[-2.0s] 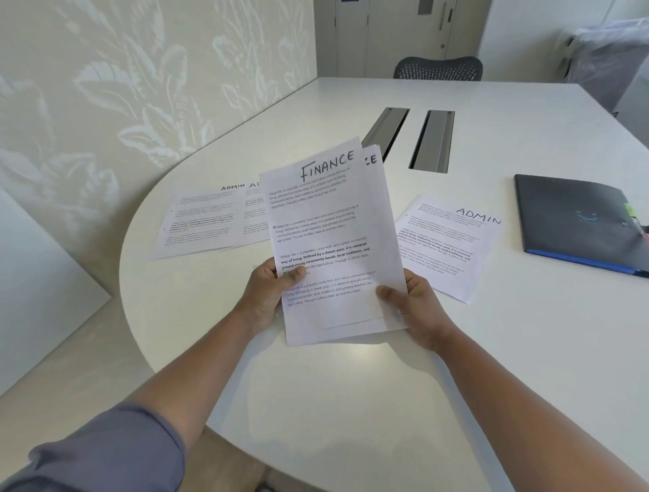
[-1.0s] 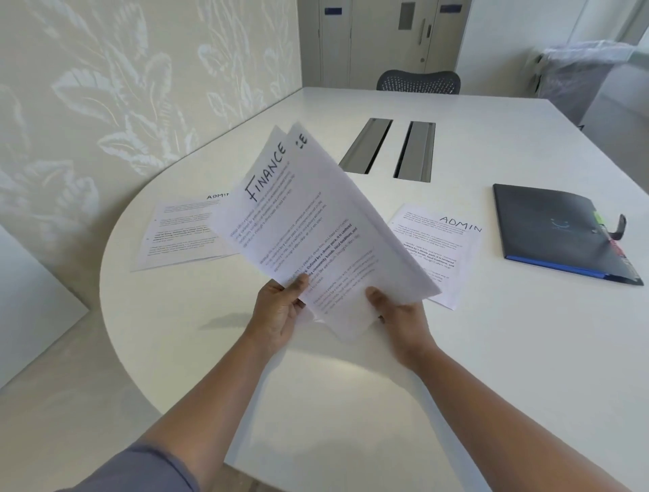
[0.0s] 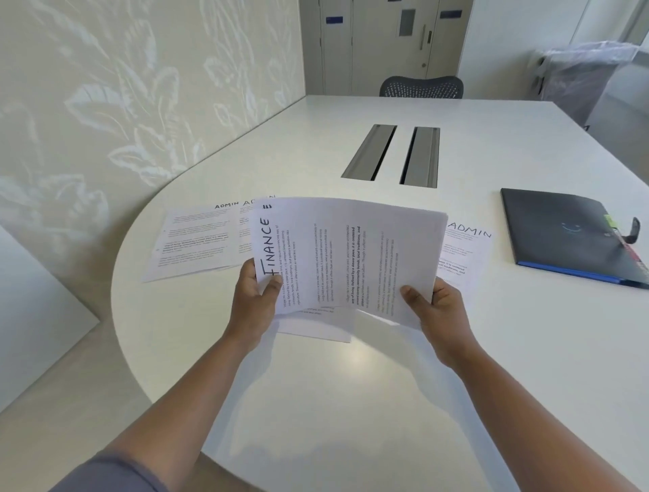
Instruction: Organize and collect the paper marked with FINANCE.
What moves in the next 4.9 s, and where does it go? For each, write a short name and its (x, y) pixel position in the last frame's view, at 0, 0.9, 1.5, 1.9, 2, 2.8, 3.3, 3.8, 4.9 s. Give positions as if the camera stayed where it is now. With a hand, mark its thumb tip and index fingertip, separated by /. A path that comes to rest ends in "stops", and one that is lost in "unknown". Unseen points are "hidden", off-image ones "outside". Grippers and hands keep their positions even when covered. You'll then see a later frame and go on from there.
FINANCE paper stack: (348, 259) (357, 244) (361, 266) (365, 268) (364, 271) (360, 262) (367, 263) stops
left hand: (279, 275)/(276, 262) (294, 262)/(290, 254) (283, 278)/(279, 264) (285, 281)/(289, 261) (284, 279)/(290, 259) (282, 269)/(292, 252) (293, 291)/(306, 274) (298, 277)/(303, 261) (296, 268)/(295, 249)
right hand: (406, 287)/(400, 277) (406, 288)/(399, 277) (414, 306)/(406, 295) (414, 300)/(406, 286) (419, 300)/(408, 284) (414, 289)/(407, 271) (410, 298)/(404, 279) (413, 295)/(408, 278) (420, 287)/(413, 270)

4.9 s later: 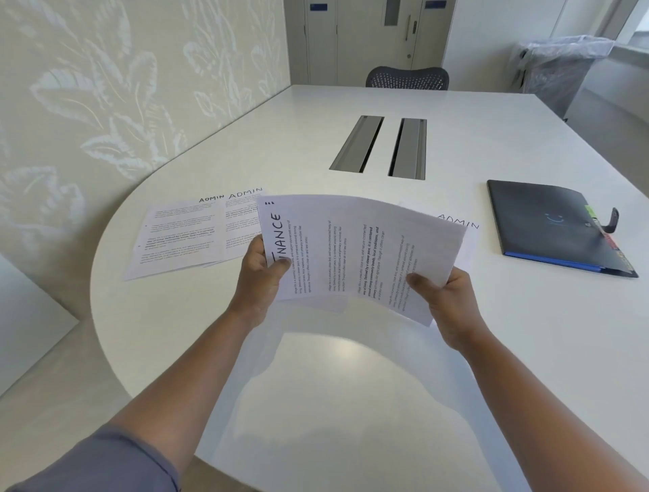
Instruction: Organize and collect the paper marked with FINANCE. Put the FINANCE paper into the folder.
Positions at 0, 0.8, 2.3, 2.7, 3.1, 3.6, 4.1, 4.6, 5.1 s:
FINANCE paper stack: (359, 252) (352, 262) (568, 281) (616, 291) outside outside outside outside outside
black expanding folder: (553, 224) (553, 224) (553, 224) (553, 224) (553, 224) (553, 224) (634, 209) (613, 211) (611, 206)
left hand: (287, 263)/(285, 244) (281, 279)/(292, 257) (513, 275)/(533, 263) (565, 279)/(570, 271) (579, 267)/(577, 263) (622, 270)/(600, 240) (629, 260)/(590, 256) (607, 238)/(585, 239) (566, 213)/(575, 218)
right hand: (412, 280)/(405, 263) (405, 293)/(398, 274) outside/(643, 342) outside outside outside outside outside outside

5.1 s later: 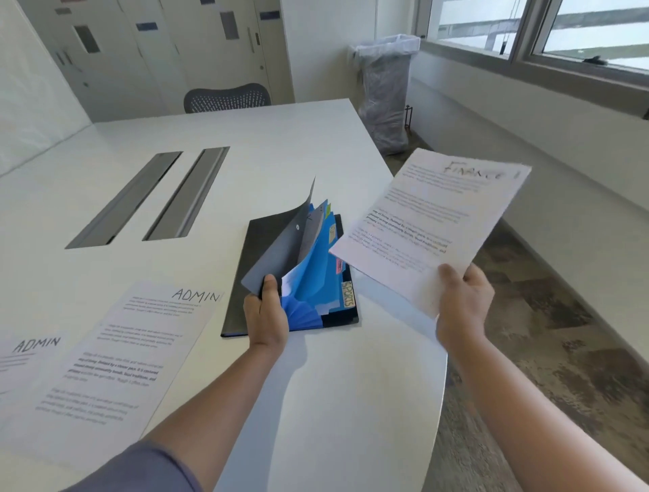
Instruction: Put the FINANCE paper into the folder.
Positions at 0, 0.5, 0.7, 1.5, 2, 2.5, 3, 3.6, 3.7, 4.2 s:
FINANCE paper stack: (430, 223) (409, 202) (406, 205) (365, 238) (348, 244) (350, 245) (350, 253) hidden hidden hidden
left hand: (268, 276)/(275, 283) (266, 279)/(267, 287) (266, 279)/(271, 288) (267, 279)/(269, 288) (271, 280)/(280, 293) (279, 280)/(290, 302) (296, 281)/(304, 283) (317, 282)/(321, 287) (323, 288)/(321, 301) (322, 338)/(305, 303)
right hand: (446, 269)/(440, 262) (462, 233)/(454, 239) (462, 233)/(454, 242) (411, 253)/(410, 257) (372, 252)/(367, 254) (360, 260)/(358, 261) (355, 278)/(351, 277) (342, 291)/(335, 282) (354, 290)/(340, 283) (344, 315)/(345, 298)

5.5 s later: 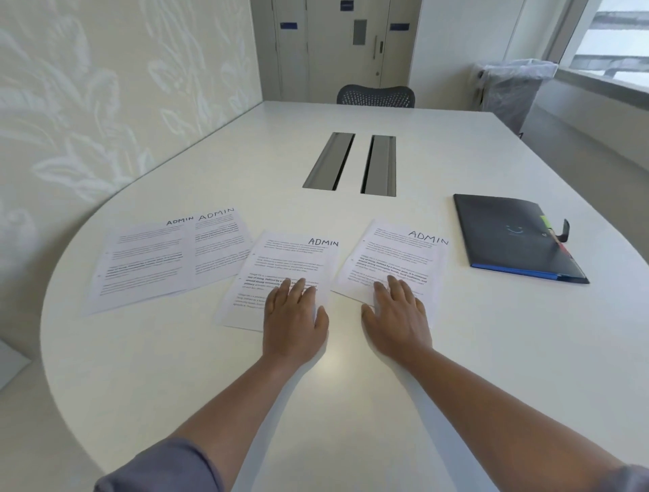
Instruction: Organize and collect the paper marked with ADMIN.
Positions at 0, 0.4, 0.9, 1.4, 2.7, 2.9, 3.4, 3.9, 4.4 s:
ADMIN sheet with large heading: (393, 266) (395, 268) (390, 270) (358, 265) (318, 275) (315, 278) (332, 220) (328, 225) (329, 224)
ADMIN sheet with small heading: (282, 279) (285, 277) (283, 272) (269, 270) (347, 251) (348, 250) (394, 177) hidden hidden
left hand: (317, 311)/(309, 297) (321, 309)/(315, 304) (339, 308)/(333, 297) (336, 303)/(329, 277) (291, 271)/(288, 273) (289, 283)/(288, 276) (278, 243)/(284, 233) (275, 235)/(276, 222) (276, 270)/(284, 260)
right hand: (367, 305)/(379, 283) (367, 306)/(380, 298) (362, 308)/(378, 296) (337, 309)/(349, 290) (325, 310)/(346, 291) (332, 302)/(350, 286) (361, 258)/(363, 247) (352, 261)/(346, 250) (346, 279)/(338, 272)

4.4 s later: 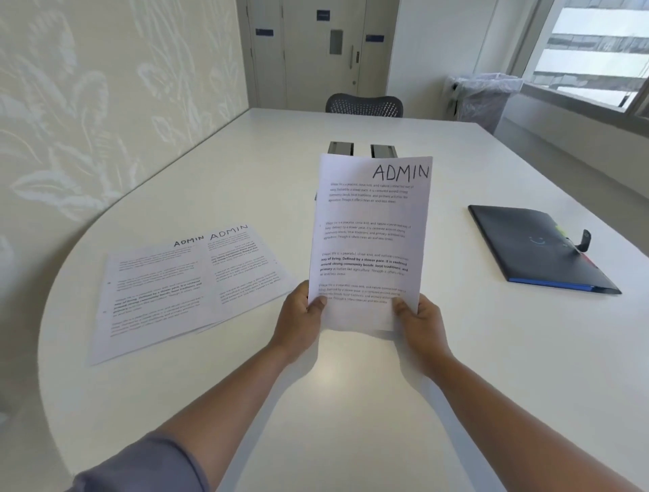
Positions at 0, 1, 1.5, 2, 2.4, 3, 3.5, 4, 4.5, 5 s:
ADMIN sheet with large heading: (369, 243) (437, 237) (417, 238) (412, 240) (412, 241) (404, 241) (428, 253) (392, 181) (376, 181) (360, 174)
ADMIN sheet with bold heading: (154, 296) (281, 275) (296, 270) (293, 277) (294, 278) (306, 245) (367, 264) (345, 257) (331, 253) (328, 252)
ADMIN sheet with thin heading: (245, 269) (346, 265) (363, 307) (363, 307) (363, 307) (363, 307) (377, 293) (391, 279) (402, 268) (366, 339)
left hand: (321, 297)/(330, 286) (373, 315)/(355, 290) (298, 292)/(278, 277) (280, 304)/(243, 290) (259, 297)/(246, 286) (260, 283)/(265, 274) (315, 287)/(311, 278) (320, 293)/(319, 285) (310, 291)/(310, 281) (307, 291)/(309, 280)
right hand: (397, 303)/(388, 297) (431, 293)/(426, 284) (423, 294)/(415, 284) (422, 295)/(414, 286) (422, 295)/(414, 286) (418, 296)/(408, 288) (426, 288)/(398, 295) (399, 307)/(386, 300) (414, 296)/(421, 294) (401, 318)/(417, 304)

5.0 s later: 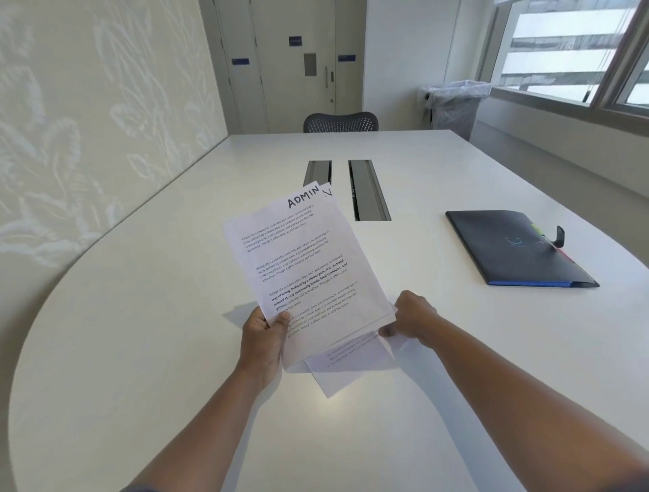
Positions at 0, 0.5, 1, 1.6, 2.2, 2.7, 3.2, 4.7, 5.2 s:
ADMIN sheet with large heading: (329, 195) (347, 205) hidden hidden hidden hidden hidden hidden hidden
ADMIN sheet with bold heading: (306, 274) (316, 278) (331, 298) (337, 307) (364, 301) (385, 288) (392, 292) (391, 288) (386, 279)
ADMIN sheet with thin heading: (350, 360) (380, 269) (384, 295) (398, 307) (358, 224) (374, 220) hidden hidden hidden
left hand: (287, 317)/(288, 305) (291, 316)/(293, 305) (293, 310)/(286, 302) (308, 318)/(300, 301) (299, 266)/(277, 251) (309, 264)/(296, 259) (318, 299)/(313, 285) (318, 307)/(324, 288) (322, 314)/(328, 292)
right hand: (383, 334)/(399, 318) (404, 315)/(394, 308) (402, 319)/(390, 310) (374, 346)/(371, 319) (437, 272)/(430, 271) (451, 276)/(450, 267) (451, 298)/(451, 284) (446, 305)/(437, 288) (445, 304)/(436, 289)

